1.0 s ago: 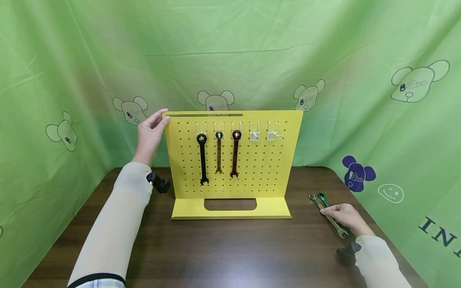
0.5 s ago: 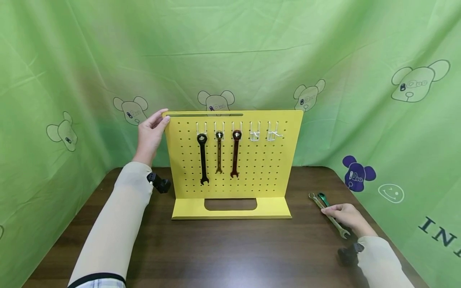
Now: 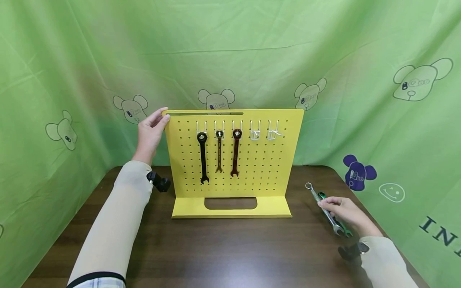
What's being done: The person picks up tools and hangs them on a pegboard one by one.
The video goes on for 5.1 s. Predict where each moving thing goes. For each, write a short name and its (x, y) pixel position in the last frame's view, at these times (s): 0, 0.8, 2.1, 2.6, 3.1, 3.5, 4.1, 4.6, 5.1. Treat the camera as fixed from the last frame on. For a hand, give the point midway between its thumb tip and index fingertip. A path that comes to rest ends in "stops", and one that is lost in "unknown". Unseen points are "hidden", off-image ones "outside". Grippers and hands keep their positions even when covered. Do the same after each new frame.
silver combination wrench: (324, 209) (300, 185) (265, 162) (259, 160) (254, 157) stops
right hand: (331, 206) (309, 182) (275, 158) (270, 158) (266, 155) (267, 154) (272, 160) (283, 169) (303, 181)

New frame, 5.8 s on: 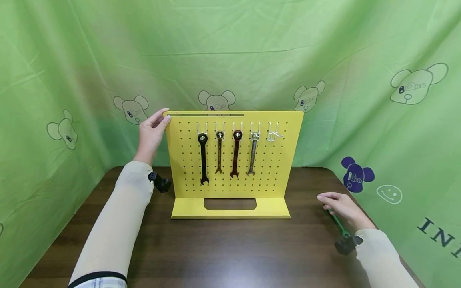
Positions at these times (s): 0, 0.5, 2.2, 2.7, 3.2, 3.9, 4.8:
green combination wrench: (333, 215) (333, 215) (334, 214) (336, 215) (336, 215) (324, 196) (303, 166)
right hand: (331, 197) (342, 205) (342, 211) (343, 210) (343, 209) (330, 192) (311, 161)

